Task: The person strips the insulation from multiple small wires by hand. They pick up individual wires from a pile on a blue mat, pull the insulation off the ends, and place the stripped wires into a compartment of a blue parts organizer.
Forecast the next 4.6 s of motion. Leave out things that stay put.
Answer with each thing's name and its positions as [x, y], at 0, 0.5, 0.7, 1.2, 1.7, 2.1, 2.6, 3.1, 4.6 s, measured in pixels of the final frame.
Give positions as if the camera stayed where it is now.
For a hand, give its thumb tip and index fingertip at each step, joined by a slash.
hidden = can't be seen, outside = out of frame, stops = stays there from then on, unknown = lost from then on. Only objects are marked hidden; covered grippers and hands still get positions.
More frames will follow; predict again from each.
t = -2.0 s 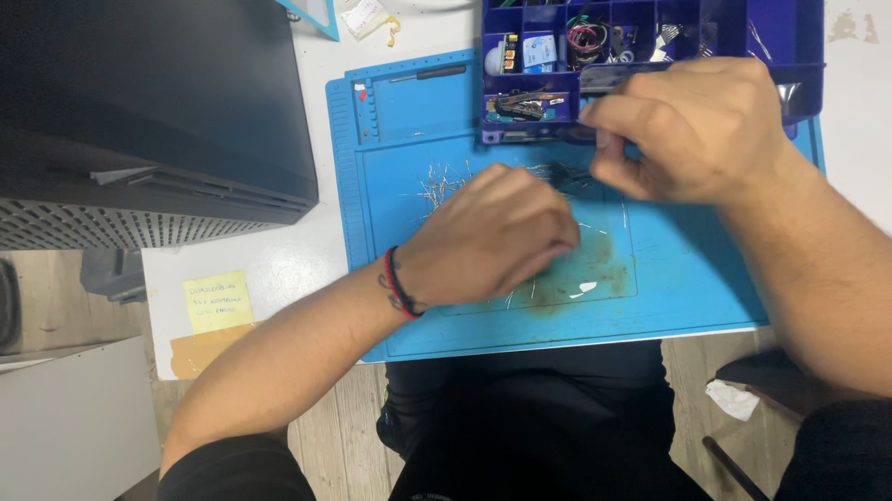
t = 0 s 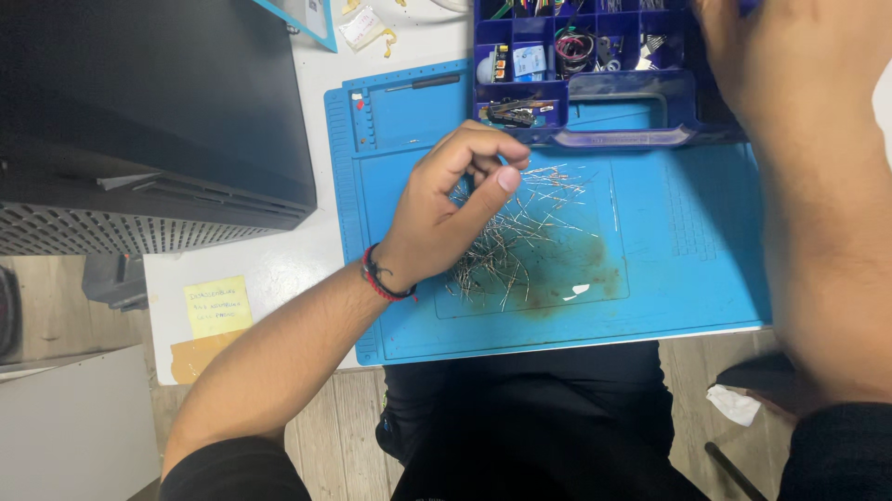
thin silver wire: [566, 224] [566, 224] [566, 224] [566, 224] [566, 224] [551, 235] hidden hidden hidden
left hand: [513, 173]/[524, 155] [550, 232]/[562, 193] [545, 261]/[551, 235] [551, 275]/[546, 238] [536, 241]/[501, 240] [451, 212]/[417, 238] [457, 191]/[419, 215] [459, 194]/[427, 217] [515, 246]/[543, 184]

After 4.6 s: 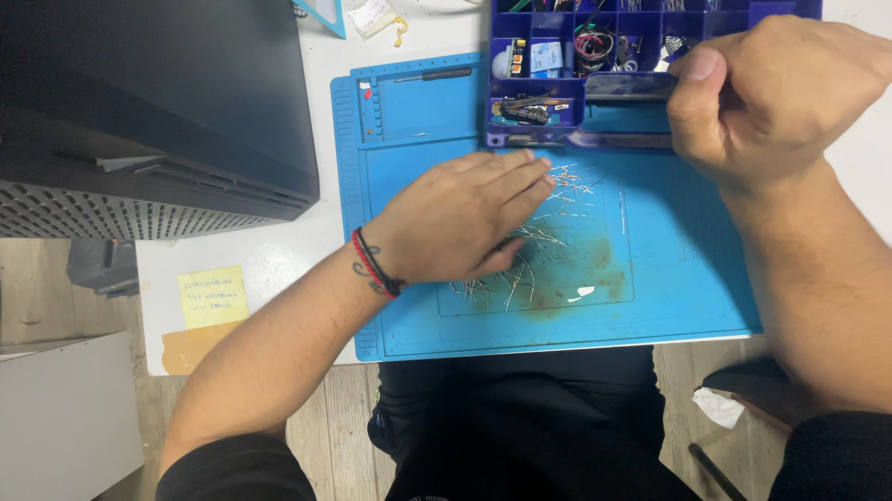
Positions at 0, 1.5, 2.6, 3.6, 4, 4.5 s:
left hand: [521, 246]/[552, 184] [527, 241]/[450, 226] [528, 240]/[449, 225] [527, 236]/[449, 221] [526, 236]/[451, 221] [526, 228]/[461, 214]
right hand: [707, 51]/[699, 83] [628, 237]/[621, 168] [645, 216]/[637, 205] [667, 210]/[664, 200] [667, 236]/[677, 219] unknown

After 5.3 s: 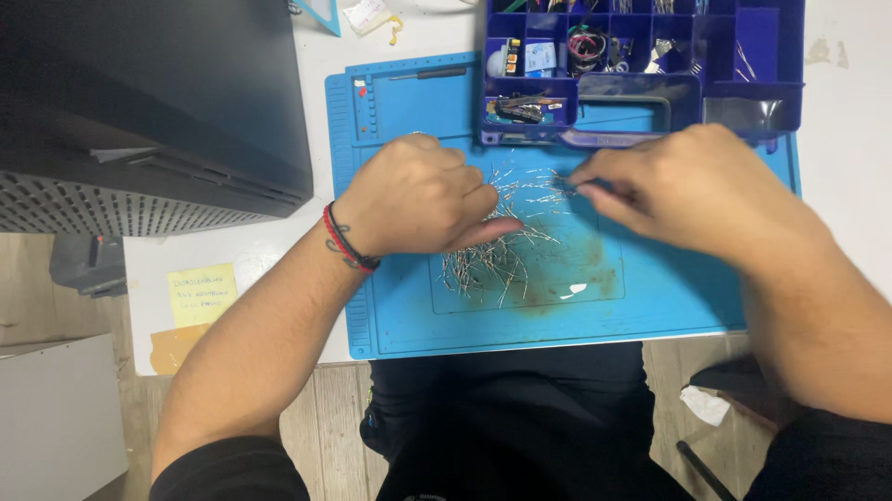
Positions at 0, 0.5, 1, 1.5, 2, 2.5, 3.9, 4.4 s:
thin silver wire: hidden hidden hidden hidden [532, 201] [535, 195] [547, 211] [544, 208]
left hand: [520, 230]/[457, 211] [518, 228]/[454, 214] [517, 226]/[452, 213] [516, 228]/[453, 212] [520, 206]/[512, 206] [529, 197]/[497, 199] [530, 204]/[530, 209] [529, 202]/[530, 205]
right hand: [583, 194]/[575, 181] [573, 192]/[557, 175] [564, 185]/[575, 176] [561, 185]/[583, 189] [550, 203]/[561, 204] [547, 193]/[553, 188] [551, 220]/[573, 213] [554, 206]/[570, 205]

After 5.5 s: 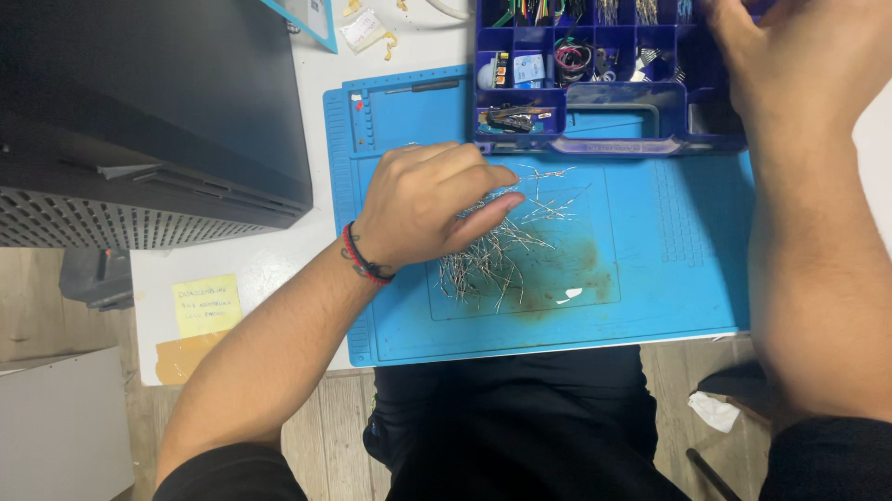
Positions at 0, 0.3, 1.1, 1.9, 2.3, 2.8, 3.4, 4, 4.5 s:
pile of thin silver wires: [492, 244] [492, 244] [473, 234] [479, 243] [492, 234] [492, 234] [492, 234] [461, 254] [449, 243]
left hand: [519, 194]/[508, 184] [511, 186]/[491, 177] [467, 293]/[447, 246] [435, 282]/[425, 261] [452, 290]/[440, 250] [499, 285]/[472, 217] [312, 366]/[298, 349] [418, 176]/[438, 192] [420, 157]/[446, 162]
right hand: outside/[762, 33] outside/[736, 28] [500, 303]/[472, 236] [512, 265]/[513, 256] [693, 256]/[706, 262] [722, 303]/[720, 334] [731, 350]/[727, 371] [474, 265]/[477, 236] [460, 276]/[461, 242]

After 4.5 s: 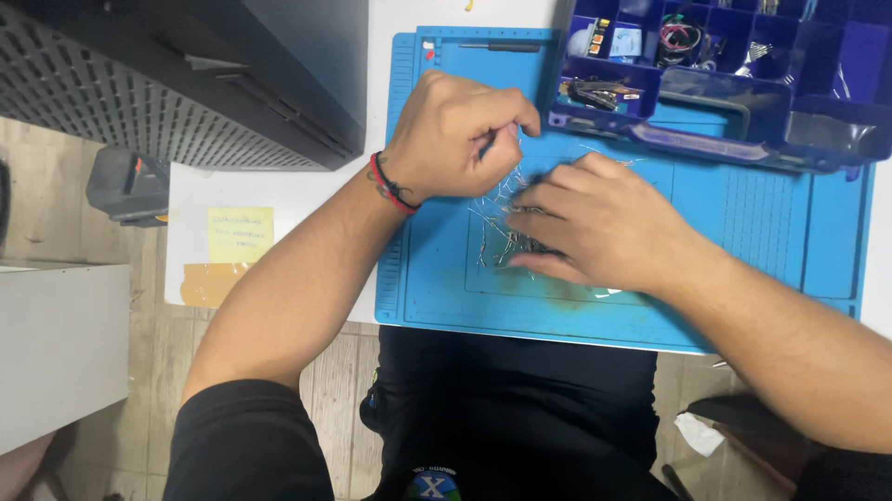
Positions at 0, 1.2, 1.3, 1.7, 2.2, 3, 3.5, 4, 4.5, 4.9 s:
pile of thin silver wires: [513, 223] [522, 230] [519, 235] [568, 222] stops
thin wire with blue piece: hidden hidden hidden [522, 197] [591, 159] [595, 160] [598, 160] [605, 160] [605, 150] outside
left hand: [500, 127]/[526, 137] [501, 128]/[523, 130] [503, 131]/[525, 131] [526, 153]/[555, 137] [591, 169]/[596, 151] [581, 162]/[592, 152] [582, 163]/[599, 159] [584, 166]/[602, 160] [579, 153]/[597, 148] [559, 133]/[564, 68]
right hand: [511, 259]/[518, 224] [527, 201]/[525, 199] [537, 194]/[537, 209] [533, 200]/[532, 196] [602, 155]/[598, 147] [603, 155]/[602, 151] [601, 150]/[599, 151] [606, 151]/[612, 150] [624, 135]/[624, 142] outside/[889, 16]

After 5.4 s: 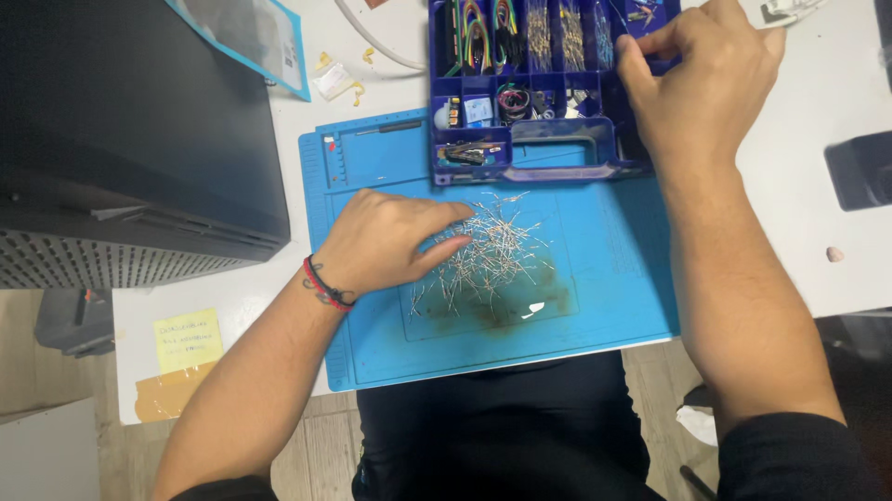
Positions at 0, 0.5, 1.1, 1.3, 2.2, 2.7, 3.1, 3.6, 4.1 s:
left hand: [465, 239]/[467, 216] [442, 228]/[445, 210] [429, 227]/[419, 234] [434, 225]/[418, 233] [473, 237]/[475, 209] [485, 234]/[487, 206] [481, 229]/[483, 215] [474, 221]/[482, 218] [471, 223]/[481, 221]
right hand: [628, 39]/[649, 58] [643, 26]/[674, 61] [489, 238]/[482, 220] [488, 256]/[468, 217] [482, 224]/[481, 214] [486, 230]/[495, 228] [492, 231]/[498, 225] [483, 229]/[492, 219] [484, 224]/[492, 218]

